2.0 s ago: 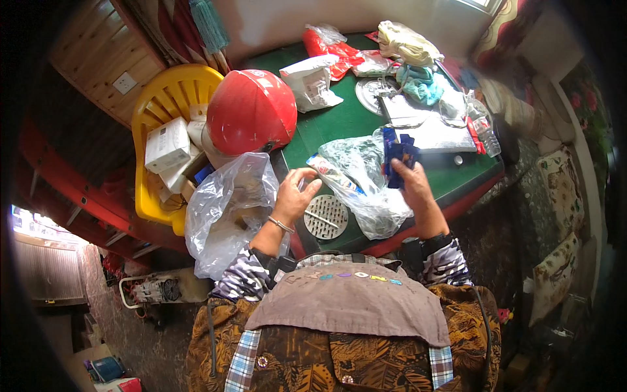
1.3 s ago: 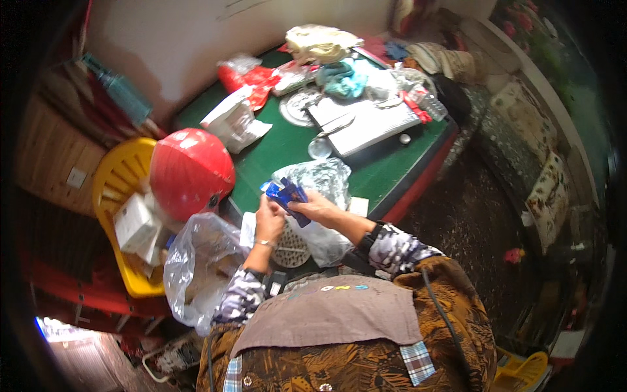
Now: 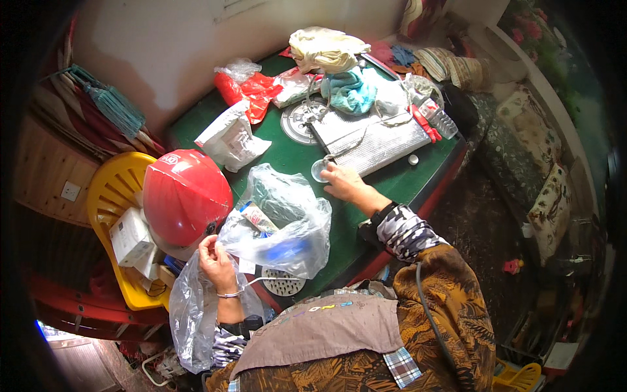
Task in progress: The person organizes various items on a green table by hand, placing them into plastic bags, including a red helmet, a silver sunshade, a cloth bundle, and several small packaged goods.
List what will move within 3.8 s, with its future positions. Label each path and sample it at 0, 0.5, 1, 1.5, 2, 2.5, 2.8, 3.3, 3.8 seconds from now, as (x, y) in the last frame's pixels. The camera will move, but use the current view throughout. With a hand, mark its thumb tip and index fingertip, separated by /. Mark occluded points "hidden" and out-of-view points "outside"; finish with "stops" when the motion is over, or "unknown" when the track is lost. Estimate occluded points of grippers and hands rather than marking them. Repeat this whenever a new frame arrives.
round clear plastic lid: (321, 171) (387, 171) (381, 239) (409, 190) (420, 182) (292, 289) (282, 287) (267, 284) (266, 274)
small clear plastic cup with label: (247, 264) (247, 264) (239, 271) (232, 279) (224, 287) (302, 305) (281, 293) (265, 291) (264, 283)
white bottle cap: (412, 160) (412, 160) (412, 160) (412, 160) (411, 164) (279, 289) (263, 290) hidden hidden
small white cube box: (367, 231) (367, 231) (366, 226) (359, 205) (359, 205) (359, 205) (359, 205) (359, 205) hidden
white mailer bag: (232, 138) (232, 138) (232, 138) (232, 138) (232, 138) (232, 138) (232, 138) (232, 138) (244, 124)
left hand: (216, 245)/(214, 237) (224, 249)/(211, 232) (244, 267)/(242, 263) (242, 259)/(235, 252) (226, 285)/(229, 283) (264, 279)/(308, 262) (247, 269)/(284, 255) (262, 290)/(280, 279) (266, 282)/(279, 271)
right hand: (327, 186)/(324, 177) (398, 163)/(393, 165) (367, 223)/(374, 213) (404, 168)/(410, 165) (412, 161)/(406, 164) (281, 299)/(277, 280) (278, 295)/(267, 278) (253, 147)/(258, 132) (259, 139)/(258, 133)

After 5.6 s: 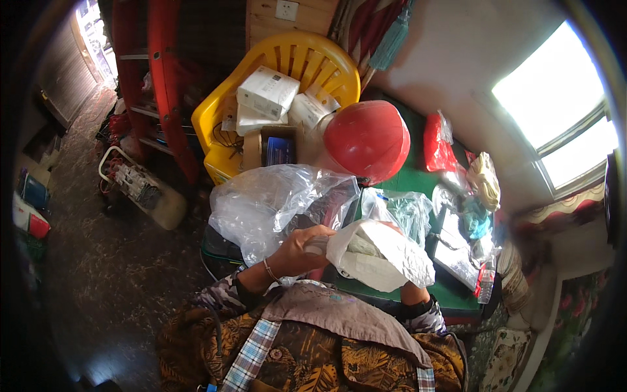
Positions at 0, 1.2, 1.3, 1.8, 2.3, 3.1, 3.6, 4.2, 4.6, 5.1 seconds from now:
round clear plastic lid: hidden hidden (270, 244) (271, 238) (269, 238) (251, 237) (239, 236) (247, 256) (268, 266) (296, 269)
small clear plastic cup with label: (317, 245) (305, 244) (259, 249) (270, 240) (267, 240) (259, 232) (238, 247) (245, 268) (264, 277) (286, 282)
white bottle cap: hidden hidden hidden hidden hidden hidden hidden hidden (261, 283) (288, 291)
white mailer bag: (378, 255) (386, 212) (402, 135) (271, 118) (260, 128) (274, 119) (266, 129) stops
left hand: (333, 261)/(338, 238) (310, 263)/(322, 220) (276, 257)/(284, 219) (274, 244)/(277, 219) (273, 246)/(277, 224) (270, 241)/(267, 220) (219, 232)/(248, 224) (225, 250)/(253, 243) (250, 254)/(277, 257) (274, 255)/(305, 264)
right hand: (377, 247)/(374, 229) (390, 214)/(386, 192) (397, 166)/(397, 147) (290, 129)/(293, 124) (287, 135)/(283, 125) (303, 129)/(304, 128) (283, 167)/(276, 161) (336, 245)/(335, 237) (318, 277)/(316, 263) (292, 302)/(293, 284)

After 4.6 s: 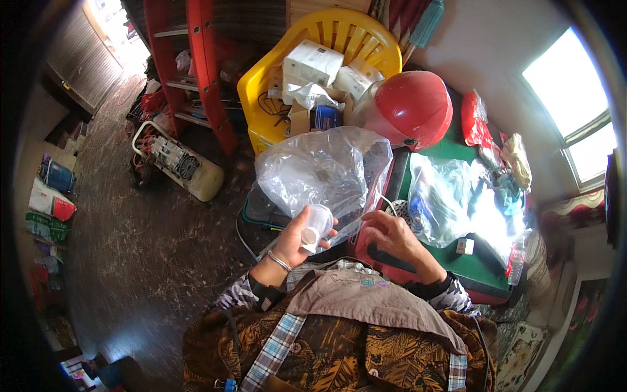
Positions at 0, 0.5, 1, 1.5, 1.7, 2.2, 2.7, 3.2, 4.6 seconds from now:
round clear plastic lid: (318, 219) (346, 224) (365, 235) (414, 233) (421, 237) (396, 241) (403, 272) (383, 288) hidden
small clear plastic cup with label: (313, 230) (335, 237) (351, 241) (405, 236) (415, 241) (390, 244) (397, 272) (383, 291) (142, 338)
white bottle cap: (310, 236) (338, 244) (370, 245) (415, 241) (421, 242) (379, 259) hidden hidden hidden
left hand: (301, 205)/(327, 211) (325, 208)/(354, 220) (353, 216)/(371, 227) (410, 220)/(416, 222) (426, 245)/(426, 230) (399, 247)/(398, 243) (398, 266)/(401, 271) (380, 300)/(399, 279) (136, 339)/(131, 326)
right hand: (368, 231)/(366, 218) (341, 256)/(344, 236) (369, 249)/(377, 231) (413, 243)/(412, 233) (419, 245)/(424, 235) (452, 237)/(460, 226) (458, 250)/(457, 247) (426, 248)/(425, 247) (155, 245)/(157, 242)

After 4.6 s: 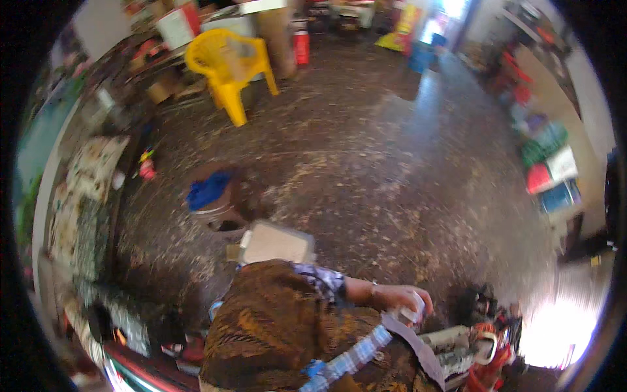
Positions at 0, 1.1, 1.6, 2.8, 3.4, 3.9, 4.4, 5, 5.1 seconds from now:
round clear plastic lid: hidden hidden hidden (486, 84) (460, 54) (439, 36) (427, 28) hidden hidden
small clear plastic cup with label: (412, 308) (522, 244) (519, 192) (485, 84) (457, 52) (432, 31) (425, 28) hidden hidden
left hand: (418, 313)/(429, 313) (527, 244)/(526, 251) (522, 191)/(523, 194) (487, 80)/(485, 77) (453, 43)/(451, 46) (428, 27)/(430, 28) (420, 23)/(419, 26) (419, 31)/(418, 33) (421, 34)/(419, 37)
right hand: (426, 340)/(426, 342) (470, 316)/(467, 316) (488, 283)/(486, 286) (483, 81)/(478, 81) (455, 50)/(452, 50) (439, 32)/(434, 33) (426, 27)/(423, 28) (426, 51)/(425, 52) (428, 54)/(427, 54)

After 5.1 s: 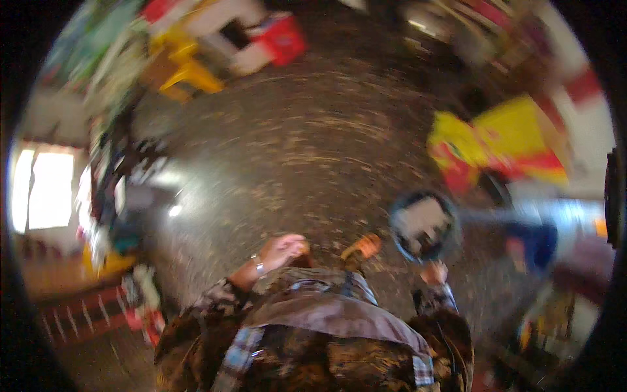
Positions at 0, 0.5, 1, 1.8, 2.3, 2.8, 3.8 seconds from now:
light blue trash bucket: (424, 226) (420, 225) (372, 208) (205, 196) (165, 198) (125, 196) (97, 182)
left hand: (298, 244)/(303, 239) (259, 279)/(260, 273) (231, 307)/(234, 305) (207, 330)/(210, 330) (181, 308)/(184, 308) (152, 294)/(154, 294) (121, 263)/(122, 262)
right hand: (425, 265)/(429, 261) (432, 236)/(439, 237) (366, 218)/(378, 224) (189, 195)/(192, 196) (138, 188)/(142, 187) (92, 184)/(96, 184) (70, 172)/(72, 170)

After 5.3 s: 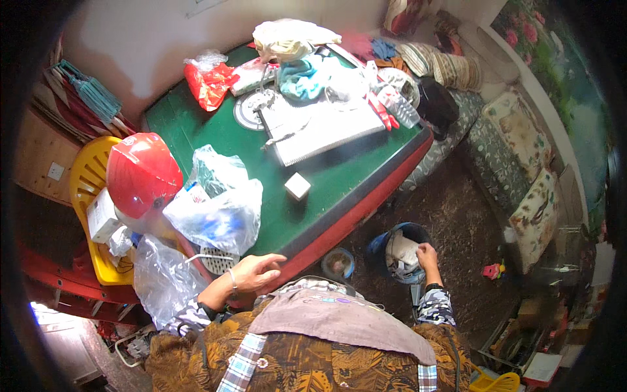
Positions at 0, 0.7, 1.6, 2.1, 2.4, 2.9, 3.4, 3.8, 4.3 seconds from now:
light blue trash bucket: (402, 253) (404, 239) (404, 239) (404, 239) (404, 239) (404, 239) (404, 239) hidden hidden
long pale cloth strip: (287, 132) (287, 132) (302, 115) (295, 148) (238, 127) (336, 147) (433, 204) (417, 190) (402, 178)
left hand: (277, 275)/(283, 260) (275, 229)/(279, 214) (308, 121)/(303, 119) (238, 163)/(237, 162) (142, 119)/(163, 108) (347, 101)/(347, 93) (396, 213)/(396, 213) (403, 210)/(409, 188) (410, 208)/(415, 198)
right hand: (416, 249)/(419, 246) (371, 155)/(373, 154) (363, 157)/(365, 157) (367, 156)/(368, 154) (365, 155)/(368, 154) (347, 175)/(318, 128) (453, 106)/(439, 113) (422, 103)/(407, 117) (412, 102)/(398, 103)

